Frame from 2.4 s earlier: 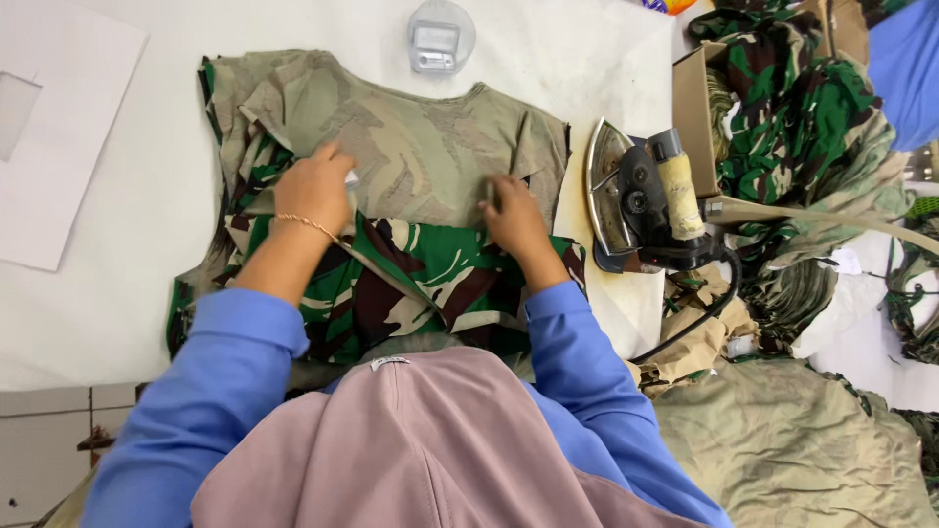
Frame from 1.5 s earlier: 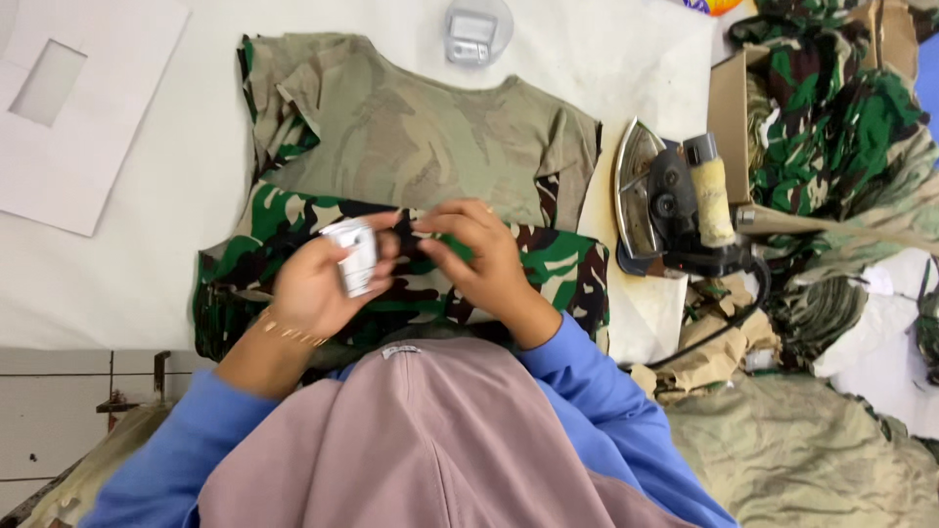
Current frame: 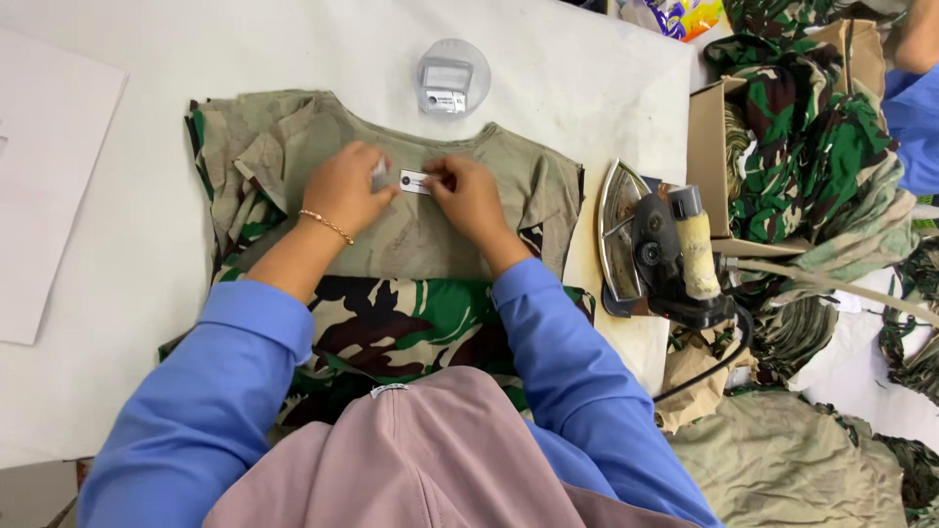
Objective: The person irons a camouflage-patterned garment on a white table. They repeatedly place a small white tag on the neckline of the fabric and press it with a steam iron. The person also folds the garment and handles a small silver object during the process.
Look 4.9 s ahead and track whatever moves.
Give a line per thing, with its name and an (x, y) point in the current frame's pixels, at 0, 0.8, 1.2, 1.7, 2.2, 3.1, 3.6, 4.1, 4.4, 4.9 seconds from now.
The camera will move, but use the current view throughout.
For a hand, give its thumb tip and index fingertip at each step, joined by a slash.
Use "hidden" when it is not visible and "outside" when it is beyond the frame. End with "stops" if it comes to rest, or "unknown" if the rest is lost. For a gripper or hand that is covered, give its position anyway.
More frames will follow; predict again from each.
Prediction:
steam iron: (660, 246) (660, 246) (660, 246) (650, 243) (446, 193) (651, 235) (660, 236) stops
stack of white tags: (380, 175) (392, 184) (341, 247) (251, 334) (237, 364) (236, 173) (383, 338) (372, 390) (376, 376) (393, 374)
camouflage shirt panel: (411, 220) (411, 220) (411, 220) (411, 220) (411, 220) (409, 212) (397, 192) stops
left hand: (391, 191)/(385, 171) (398, 196)/(398, 167) (336, 264)/(338, 247) (270, 325)/(273, 312) (261, 350)/(265, 335) (252, 188)/(236, 185) (377, 340)/(382, 332) (377, 401)/(375, 381) (374, 382)/(378, 370) (389, 387)/(392, 373)
right hand: (428, 181)/(428, 168) (430, 198)/(433, 170) (509, 238)/(512, 216) (651, 231)/(671, 207) (398, 150)/(439, 138) (664, 187)/(690, 189) (506, 261)/(507, 249) (453, 389)/(453, 392) (426, 418)/(446, 381) (420, 386)/(430, 377)

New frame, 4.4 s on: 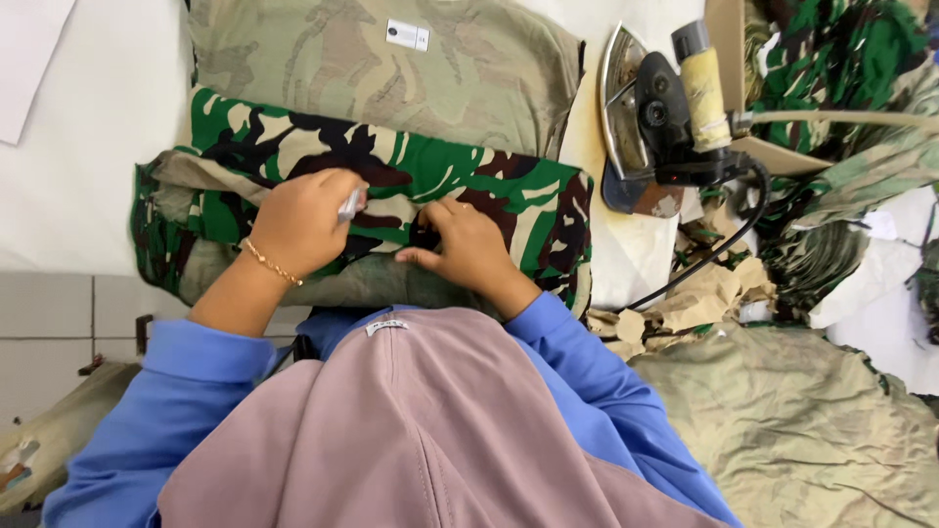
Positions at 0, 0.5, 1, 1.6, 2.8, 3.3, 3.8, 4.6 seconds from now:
stack of white tags: (351, 204) (370, 211) (324, 213) (282, 26) outside outside outside (366, 71)
camouflage shirt panel: (396, 179) (388, 180) (388, 177) (388, 89) (353, 11) (341, 21) (379, 12) (379, 12)
left hand: (348, 210)/(352, 197) (366, 224)/(369, 210) (309, 219)/(317, 206) (293, 33)/(274, 39) outside outside (334, 5)/outside (362, 56)/(400, 53)
right hand: (401, 257)/(425, 227) (399, 232)/(409, 223) (455, 244)/(458, 226) (485, 70)/(500, 72) (400, 35)/outside (399, 36)/outside (416, 48)/outside (442, 46)/(438, 24)

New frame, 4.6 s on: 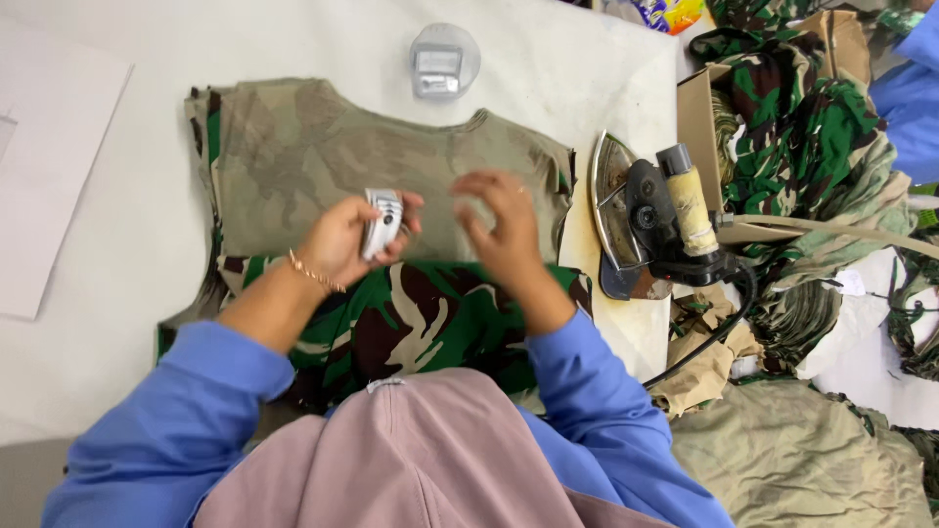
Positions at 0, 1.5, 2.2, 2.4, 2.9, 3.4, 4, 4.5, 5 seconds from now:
steam iron: (653, 213) (653, 213) (653, 213) (653, 213) (653, 213) (646, 212) (428, 176) (625, 217) (648, 243)
stack of white tags: (383, 223) (376, 233) (389, 161) (390, 162) (393, 166) (212, 193) (217, 257) (193, 315) (320, 327)
white size tag: hidden (429, 254) (418, 166) stops
left hand: (379, 214)/(413, 200) (413, 255)/(405, 237) (400, 177)/(397, 151) (399, 181)/(398, 150) (401, 178)/(399, 156) (254, 194)/(242, 175) (257, 251)/(251, 232) (223, 299)/(231, 300) (334, 324)/(337, 318)
right hand: (457, 206)/(453, 188) (431, 254)/(434, 222) (427, 179)/(434, 155) (427, 180)/(432, 155) (428, 179)/(433, 155) (667, 170)/(669, 169) (406, 140)/(435, 120) (622, 162)/(658, 162) (402, 359)/(418, 337)

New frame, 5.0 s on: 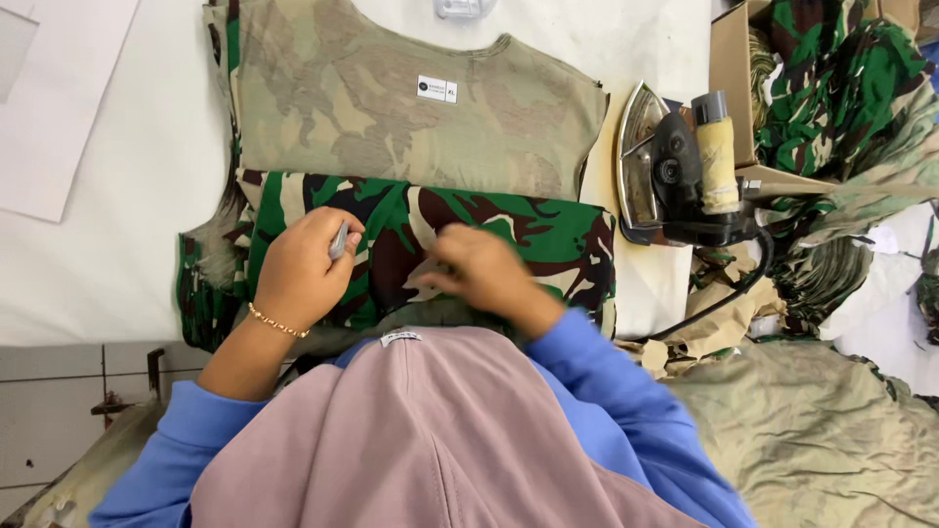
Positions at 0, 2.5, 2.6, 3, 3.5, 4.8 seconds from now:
stack of white tags: (339, 241) hidden hidden (232, 217) (264, 298) (249, 158)
camouflage shirt panel: (418, 246) (418, 246) (418, 246) (418, 246) (418, 254) (419, 186)
dark green camouflage fabric piece: hidden hidden outside (62, 67) stops
right hand: (421, 282)/(436, 261) (406, 248)/(416, 199) (410, 243)/(415, 196) (430, 324)/(414, 266) (454, 316)/(441, 292) (573, 180)/(571, 170)

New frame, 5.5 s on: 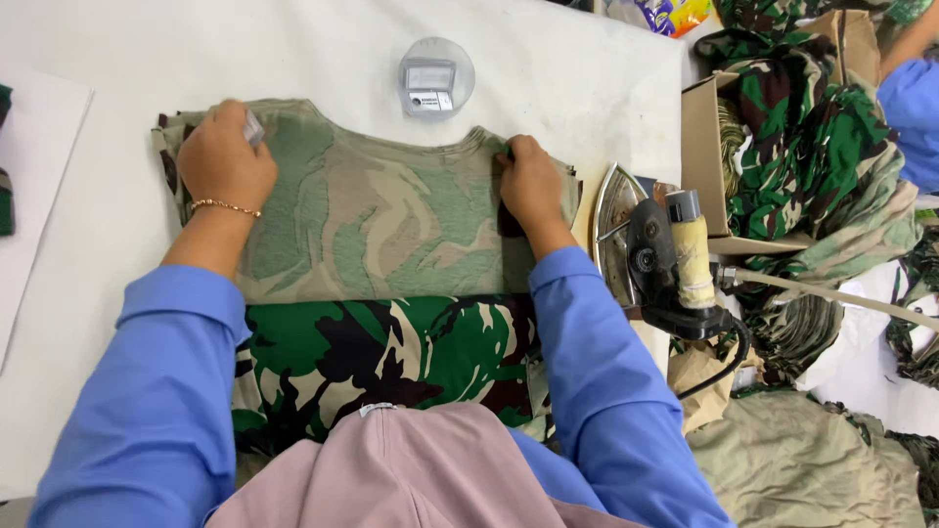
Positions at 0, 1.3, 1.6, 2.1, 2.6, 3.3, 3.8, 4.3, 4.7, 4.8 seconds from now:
stack of white tags: (252, 128) (312, 152) (297, 225) (361, 308) (366, 329) (370, 340) (359, 340) (365, 348) stops
left hand: (258, 148)/(243, 133) (310, 151)/(292, 134) (294, 237)/(314, 198) (350, 288)/(383, 272) (352, 300)/(382, 299) (422, 344)/(415, 331) (413, 341)/(404, 329) (403, 335)/(410, 328) (406, 349)/(402, 337) (412, 352)/(402, 338)
right hand: (503, 158)/(512, 154) (387, 238)/(385, 181) (463, 250)/(479, 201) (377, 325)/(379, 294) (388, 349)/(393, 351) (430, 357)/(425, 358) (435, 348)/(438, 343) (439, 344)/(438, 352) (428, 352)/(417, 348) (425, 355)/(410, 352)

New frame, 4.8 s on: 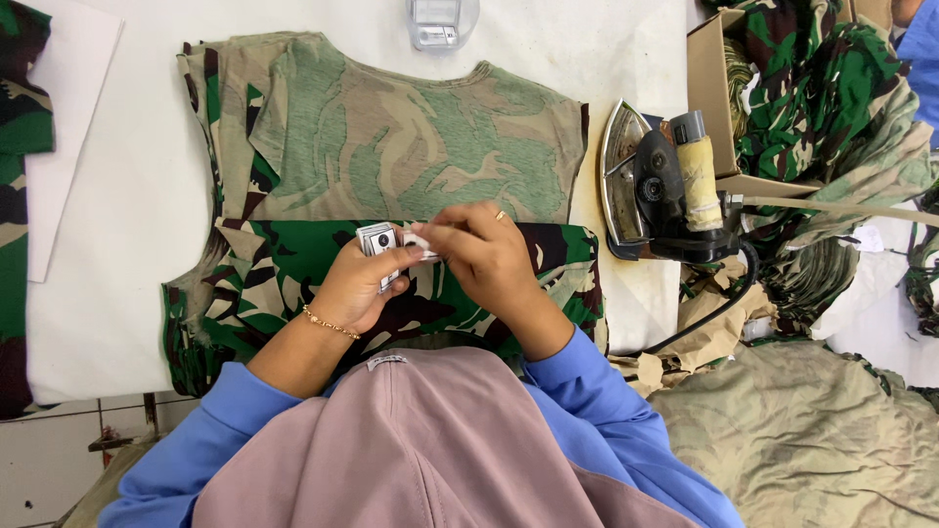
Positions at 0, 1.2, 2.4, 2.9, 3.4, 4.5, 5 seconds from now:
steam iron: (663, 183) (663, 183) (648, 174) (553, 154) (437, 132) (661, 198) (661, 198)
stack of white tags: (379, 246) (378, 114) (282, 135) (189, 224) (239, 109) (363, 326) (372, 323)
white size tag: (420, 243) (421, 123) stops
camouflage shirt panel: (411, 153) (411, 153) (411, 153) (411, 153) (355, 156) (404, 157) (404, 157)
left hand: (423, 250)/(413, 240) (390, 136)/(388, 98) (311, 134)/(304, 105) (217, 209)/(210, 190) (255, 121)/(241, 114) (363, 331)/(374, 313) (380, 332)/(374, 321)
right hand: (434, 235)/(420, 229) (431, 128)/(436, 102) (649, 124)/(688, 88) (568, 118)/(589, 94) (419, 93)/(457, 89) (406, 326)/(414, 317) (501, 342)/(487, 314)

